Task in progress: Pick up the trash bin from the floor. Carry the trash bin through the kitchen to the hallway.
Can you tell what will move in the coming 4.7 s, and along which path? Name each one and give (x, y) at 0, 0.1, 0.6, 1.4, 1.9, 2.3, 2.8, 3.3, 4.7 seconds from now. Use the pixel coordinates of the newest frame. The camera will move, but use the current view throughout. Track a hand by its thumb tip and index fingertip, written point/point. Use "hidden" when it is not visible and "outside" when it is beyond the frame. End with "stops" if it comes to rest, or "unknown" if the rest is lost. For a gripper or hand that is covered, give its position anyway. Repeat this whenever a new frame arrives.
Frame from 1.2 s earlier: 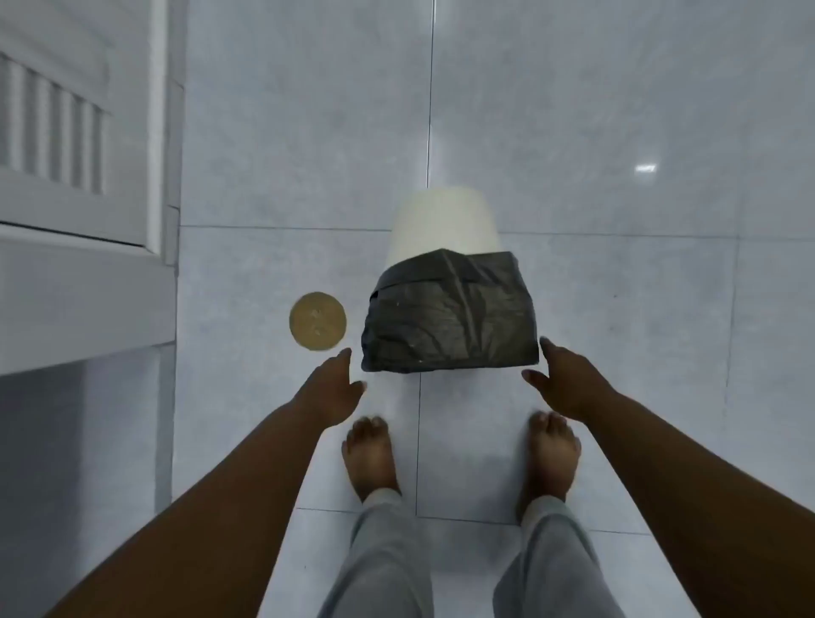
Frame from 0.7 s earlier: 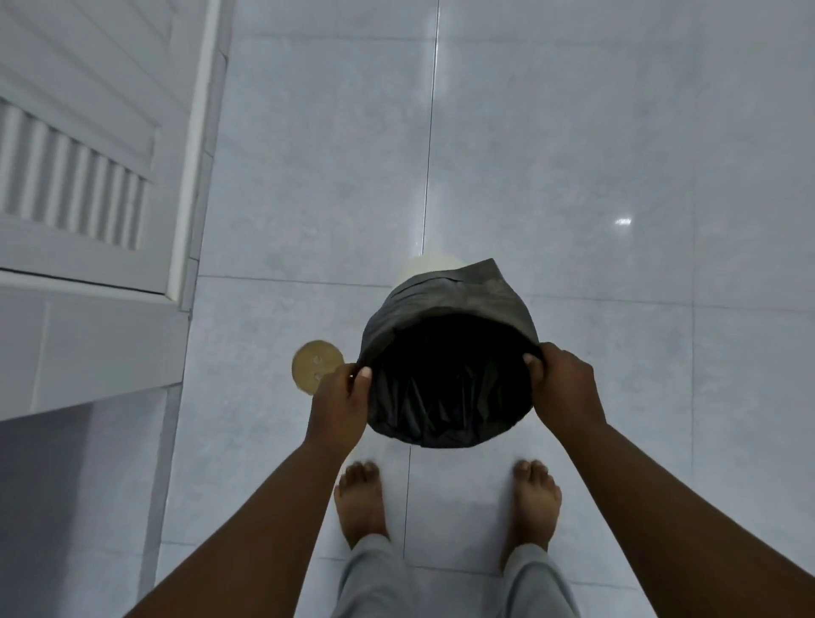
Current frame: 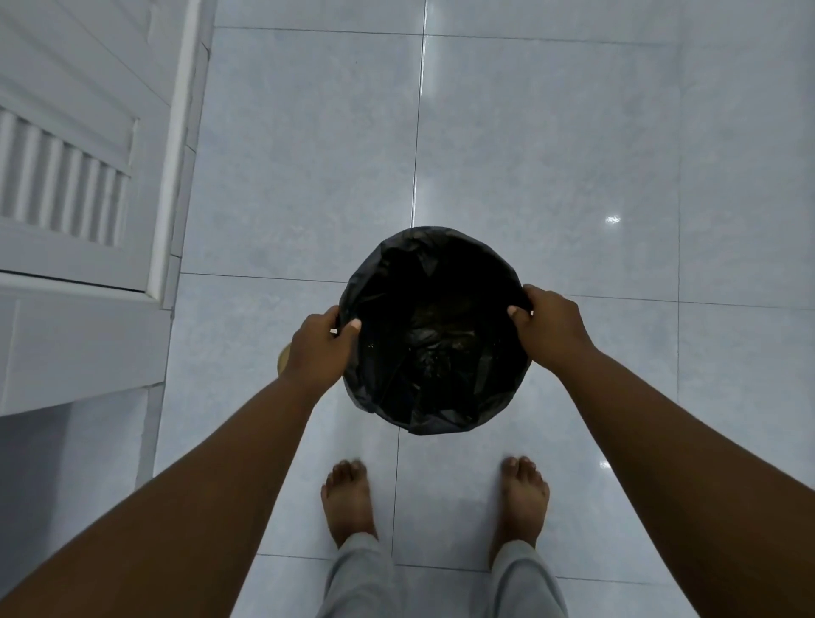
left hand: (354, 318)/(358, 318) (352, 325)/(358, 320) (368, 336)/(360, 317) unknown
right hand: (515, 306)/(515, 306) (514, 312)/(514, 307) (510, 338)/(515, 320) unknown

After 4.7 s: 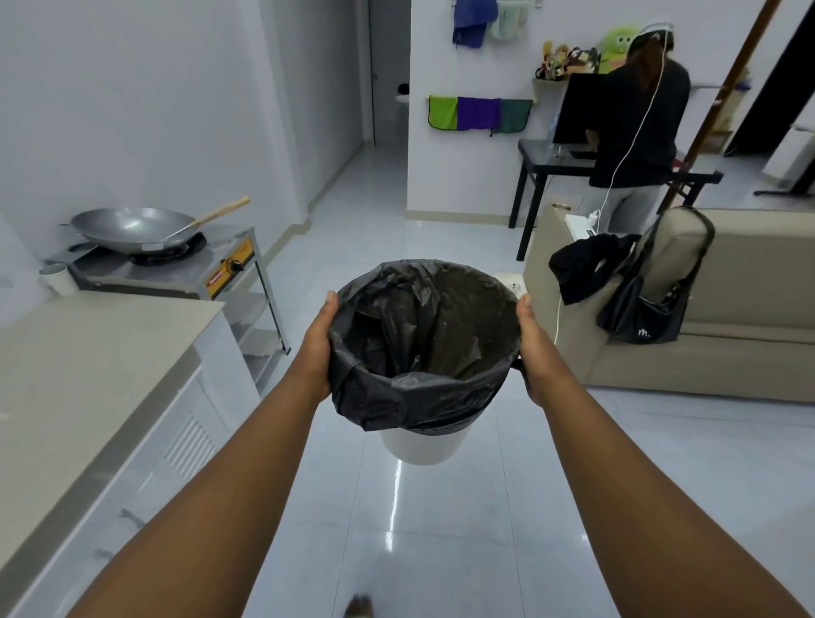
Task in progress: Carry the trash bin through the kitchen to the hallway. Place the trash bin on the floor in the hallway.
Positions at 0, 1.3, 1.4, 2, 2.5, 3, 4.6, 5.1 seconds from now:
white trash bin with black liner: (424, 358) (440, 180) (437, 176) (401, 147) (363, 141) (324, 143) (303, 281) (301, 277)
left hand: (336, 292)/(377, 303) (403, 146)/(419, 154) (399, 144)/(417, 149) (369, 122)/(381, 128) (336, 121)/(346, 124) (302, 125)/(309, 127) unknown
right hand: (524, 293)/(496, 302) (481, 146)/(470, 161) (476, 141)/(465, 156) (429, 120)/(423, 133) (384, 115)/(378, 129) (338, 118)/(332, 131) (300, 256)/(301, 267) (314, 258)/(319, 267)

